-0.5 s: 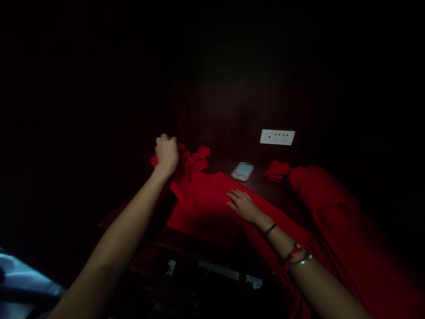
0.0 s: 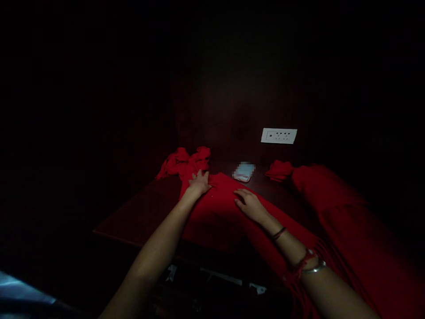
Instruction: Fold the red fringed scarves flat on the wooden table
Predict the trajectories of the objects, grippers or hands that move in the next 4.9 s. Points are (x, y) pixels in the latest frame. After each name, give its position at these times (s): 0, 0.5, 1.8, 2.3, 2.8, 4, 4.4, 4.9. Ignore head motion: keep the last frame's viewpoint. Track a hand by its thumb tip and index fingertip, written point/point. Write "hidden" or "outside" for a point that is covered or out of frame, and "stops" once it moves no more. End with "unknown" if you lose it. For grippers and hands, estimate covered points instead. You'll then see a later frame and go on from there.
red fringed scarf: (227, 213) (228, 212) (228, 210) (228, 211) (228, 211) (234, 214) stops
right hand: (236, 199)/(233, 193) (242, 195)/(239, 189) (238, 204)/(240, 192) (239, 200)/(239, 188) (240, 201)/(239, 188) (250, 199)/(245, 195) (243, 203)/(237, 199) (240, 191)/(238, 191)

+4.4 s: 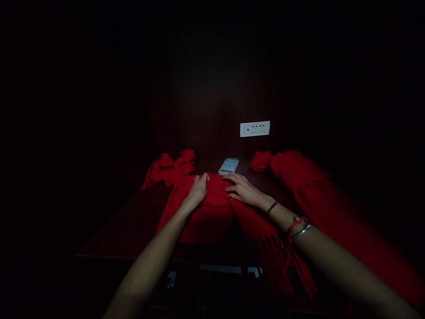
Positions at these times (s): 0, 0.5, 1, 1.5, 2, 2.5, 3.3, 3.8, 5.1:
red fringed scarf: (219, 206) (219, 206) (219, 205) (219, 208) (220, 206) (237, 209) (244, 210) (247, 205) (235, 202)
left hand: (201, 187)/(208, 182) (210, 191)/(211, 185) (211, 189)/(212, 187) (207, 204)/(209, 187) (207, 201)/(208, 184) (224, 196)/(223, 181) (209, 178)/(211, 183) (204, 180)/(208, 181) (197, 187)/(200, 182)
right hand: (230, 195)/(224, 192) (227, 185)/(225, 185) (220, 180)/(219, 179) (219, 194)/(211, 187) (218, 189)/(218, 188) (244, 195)/(244, 196) (261, 202)/(257, 202) (297, 207)/(293, 208) (275, 210)/(264, 209)

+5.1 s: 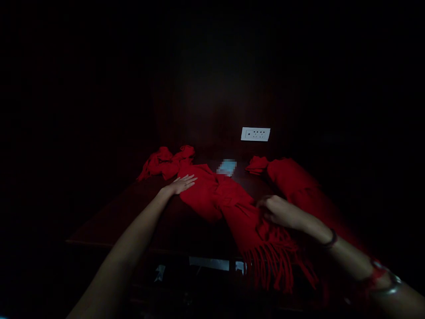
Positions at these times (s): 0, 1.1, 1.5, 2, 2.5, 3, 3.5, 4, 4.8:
red fringed scarf: (231, 202) (232, 202) (234, 204) (234, 205) (223, 205) (238, 200) (239, 203) (240, 207) (236, 207)
left hand: (195, 184)/(198, 179) (201, 178)/(205, 175) (219, 196)/(223, 186) (208, 189)/(216, 189) (203, 187)/(208, 185) (222, 183)/(223, 187) (220, 176)/(221, 175) (213, 186)/(218, 177) (209, 192)/(216, 174)
right hand: (269, 212)/(259, 211) (261, 205)/(257, 202) (239, 194)/(231, 178) (228, 188)/(220, 182) (239, 213)/(227, 203) (259, 191)/(258, 190) (259, 193)/(256, 191) (264, 201)/(262, 199) (248, 212)/(240, 189)

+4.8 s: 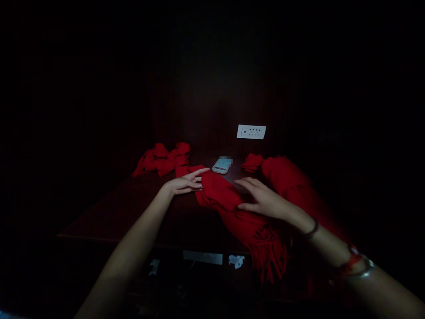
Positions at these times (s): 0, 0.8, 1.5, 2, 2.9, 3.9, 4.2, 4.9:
red fringed scarf: (230, 202) (224, 204) (224, 202) (230, 202) (240, 202) (224, 202) (229, 203) (226, 197)
left hand: (203, 187)/(210, 170) (197, 193)/(202, 176) (191, 203)/(197, 180) unknown
right hand: (241, 207)/(234, 185) (236, 216)/(221, 206) (220, 229)/(216, 231) (245, 206)/(241, 196) (282, 215)/(276, 214) (217, 197)/(216, 182) (226, 207)/(230, 196) unknown

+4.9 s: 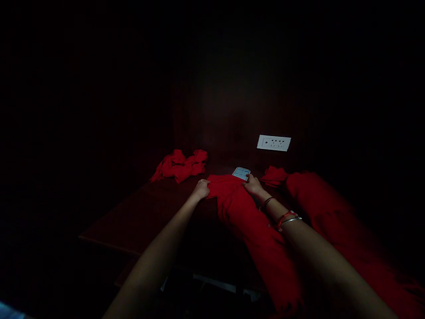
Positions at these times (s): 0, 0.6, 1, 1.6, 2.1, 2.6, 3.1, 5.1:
red fringed scarf: (243, 213) (250, 224) (252, 228) (252, 224) (255, 219) (252, 220) (251, 222) (251, 211)
left hand: (208, 188)/(212, 183) (214, 189)/(215, 187) (236, 214)/(232, 210) unknown

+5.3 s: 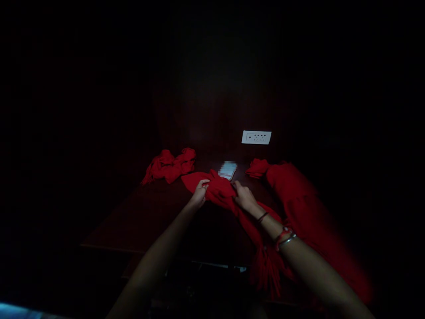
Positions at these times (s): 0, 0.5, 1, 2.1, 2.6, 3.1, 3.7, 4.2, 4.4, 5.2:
red fringed scarf: (232, 204) (241, 208) (243, 185) (243, 193) (232, 187) (234, 206) (252, 122) (233, 197) (225, 198) (247, 165)
left hand: (207, 185)/(209, 182) (215, 183)/(215, 180) (202, 174)/(204, 174) (198, 174)/(202, 173) (190, 166)/(194, 164) (202, 149)/(207, 148) (196, 148)/(196, 144) (209, 188)/(211, 181) (211, 175)/(217, 172) (150, 156)/(155, 152)
right hand: (236, 197)/(234, 185) (241, 183)/(244, 184) (277, 179)/(278, 184) (273, 194)/(273, 195) (253, 173)/(250, 172) (252, 199)/(254, 199) (316, 104)/(314, 98) (265, 196)/(260, 175) (232, 188)/(236, 164) (321, 155)/(316, 154)

